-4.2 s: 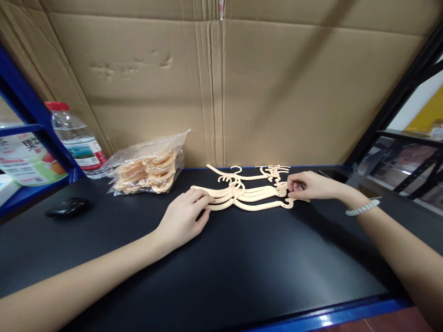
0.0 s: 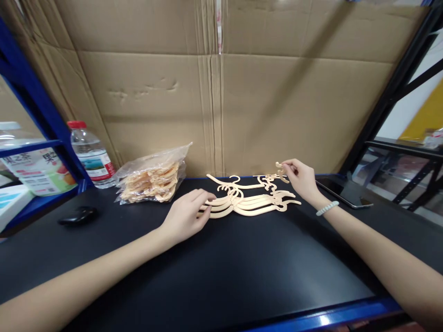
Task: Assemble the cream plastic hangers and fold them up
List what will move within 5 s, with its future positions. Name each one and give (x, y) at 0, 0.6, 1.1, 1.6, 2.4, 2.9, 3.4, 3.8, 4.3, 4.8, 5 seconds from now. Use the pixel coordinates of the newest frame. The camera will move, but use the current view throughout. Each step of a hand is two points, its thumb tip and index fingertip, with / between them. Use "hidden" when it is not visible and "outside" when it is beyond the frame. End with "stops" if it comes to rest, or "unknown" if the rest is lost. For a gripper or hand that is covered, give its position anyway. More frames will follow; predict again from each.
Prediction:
cream plastic hanger: (235, 184) (237, 184) (233, 169) (232, 200) (229, 197) (230, 198) (230, 197) (229, 196) (227, 195) stops
cream hooked hanger end piece: (281, 169) (277, 171) (293, 157) (285, 179) (279, 183) (276, 184) stops
left hand: (207, 209)/(215, 204) (220, 181)/(222, 183) (217, 176)/(215, 176) (216, 212)/(219, 208) (215, 210)/(216, 206) stops
right hand: (285, 165)/(281, 167) (279, 171)/(280, 173) (282, 172)/(290, 165) (269, 194)/(269, 190) (272, 195)/(274, 197) (269, 198)/(274, 200) (266, 197)/(272, 197) (264, 199)/(270, 197) stops

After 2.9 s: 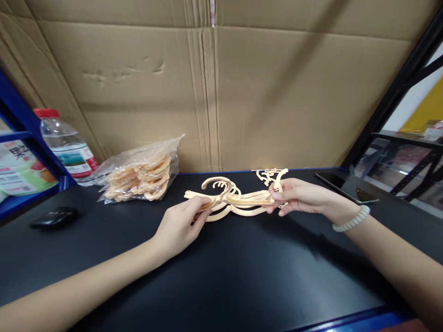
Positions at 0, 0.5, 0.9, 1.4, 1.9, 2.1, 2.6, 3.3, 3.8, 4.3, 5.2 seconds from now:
cream plastic hanger: (225, 197) (225, 197) (224, 196) (221, 194) (219, 192) (219, 192) (220, 193) (215, 188) (210, 184) (208, 182) (230, 203)
cream hooked hanger end piece: (278, 181) (276, 179) (276, 178) (276, 178) (277, 177) (277, 177) (277, 176) (281, 175) (284, 180) (278, 177) (286, 193)
left hand: (208, 211)/(210, 207) (208, 211)/(210, 206) (207, 211)/(210, 205) (206, 210)/(210, 205) (207, 210)/(210, 205) (207, 209)/(209, 204) (206, 210)/(209, 205) (206, 208)/(208, 204) (203, 205)/(205, 200) (201, 202)/(203, 197) (209, 222)/(214, 226)
right hand: (270, 198)/(275, 199) (266, 197)/(272, 196) (264, 198)/(271, 196) (264, 200)/(271, 195) (262, 198)/(269, 193) (263, 198)/(268, 193) (260, 199)/(267, 193) (258, 194)/(267, 191) (263, 193)/(269, 191) (281, 169)/(276, 175) (287, 204)/(290, 203)

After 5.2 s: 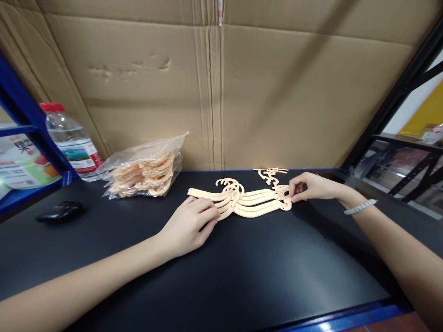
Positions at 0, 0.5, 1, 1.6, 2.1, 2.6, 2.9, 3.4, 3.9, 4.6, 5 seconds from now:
cream plastic hanger: (234, 210) (233, 207) (231, 205) (234, 200) stops
left hand: (215, 217)/(219, 222) (211, 217)/(218, 212) (207, 210)/(214, 198) (210, 206)/(218, 194) (206, 206)/(211, 190) (207, 207)/(211, 191) (208, 206)/(212, 192) (208, 205)/(212, 193) (208, 208)/(217, 197) stops
right hand: (289, 201)/(292, 201) (281, 199)/(274, 185) (254, 219)/(251, 191) (257, 206)/(253, 186) (258, 208)/(253, 186) (261, 204)/(255, 186) (261, 202)/(256, 185) (262, 201)/(255, 185) (282, 176)/(275, 173) (279, 183)/(268, 184) (282, 183)/(267, 180)

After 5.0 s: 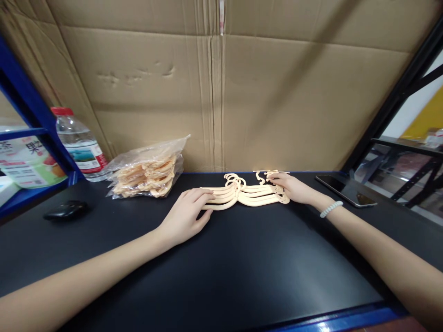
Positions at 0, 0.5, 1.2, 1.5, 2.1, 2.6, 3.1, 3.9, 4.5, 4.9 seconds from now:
cream plastic hanger: (237, 201) (237, 201) (237, 201) (236, 201) (254, 183) (261, 188) (261, 189) (260, 193) stops
cream hooked hanger end piece: (273, 177) (253, 173) (200, 199) (192, 196) (178, 183) (193, 188) stops
left hand: (209, 210)/(216, 201) (213, 209)/(219, 201) (219, 203)/(220, 210) (212, 201)/(212, 206) (202, 190)/(198, 190) (213, 201)/(209, 202) (211, 200)/(209, 201) (212, 202)/(206, 206) stops
right hand: (281, 185)/(267, 183) (267, 186)/(259, 172) (250, 210)/(241, 208) (249, 208)/(252, 206) (260, 195)/(257, 189) (263, 189)/(262, 191) (265, 191)/(262, 191) (261, 196)/(258, 198) stops

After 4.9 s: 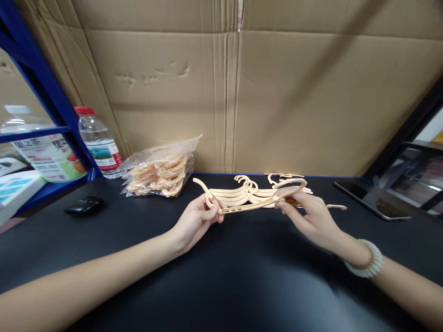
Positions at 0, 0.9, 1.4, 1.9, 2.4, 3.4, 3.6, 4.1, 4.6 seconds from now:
cream plastic hanger: (278, 199) (277, 196) (284, 185) (262, 220) (256, 223) (251, 213) stops
cream hooked hanger end piece: (208, 193) (199, 195) (201, 200) (187, 222) (186, 216) (183, 217) stops
left hand: (226, 205)/(219, 209) (227, 207)/(213, 208) (238, 224)/(237, 232) (245, 263)/(257, 242) (245, 266)/(248, 242) (246, 266)/(250, 239) (246, 267)/(251, 239) (248, 272)/(256, 253) (249, 271)/(260, 257)
right hand: (281, 202)/(277, 205) (279, 204)/(277, 206) (284, 189)/(282, 186) (265, 222)/(264, 225) (264, 234)/(265, 227) (272, 221)/(273, 224) (272, 219)/(272, 221) (288, 192)/(288, 198) (299, 182)/(289, 179)

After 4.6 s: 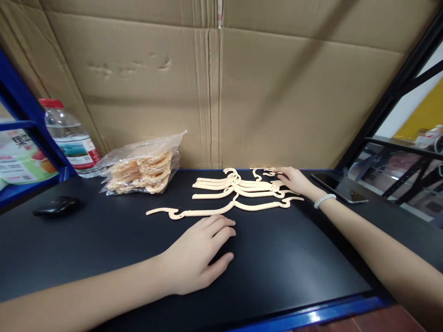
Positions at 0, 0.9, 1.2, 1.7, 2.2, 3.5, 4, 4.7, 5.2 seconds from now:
cream plastic hanger: (234, 190) (234, 190) (234, 190) (234, 190) (235, 190) (259, 172) (256, 178) (252, 184) (251, 172)
cream hooked hanger end piece: (284, 192) (284, 192) (284, 192) (284, 192) hidden hidden (301, 184) (301, 188) (307, 195)
cream hooked hanger end piece: (273, 173) (275, 173) (281, 165) (216, 198) (194, 197) (176, 175) (180, 178) (175, 181) (167, 188)
left hand: (229, 254)/(240, 241) (229, 255)/(241, 242) (229, 253)/(239, 240) (229, 212)/(225, 210) (218, 205)/(214, 209) (202, 185)/(197, 190) (204, 191)/(198, 196) (200, 197)/(189, 196) (201, 192)/(191, 195)
right hand: (279, 175)/(271, 173) (275, 177)/(271, 180) (280, 166)/(276, 165) (235, 216)/(228, 211) (256, 194)/(253, 195) (266, 183)/(267, 184) (266, 185)/(261, 185) (262, 191)/(256, 189) (262, 185)/(259, 186)

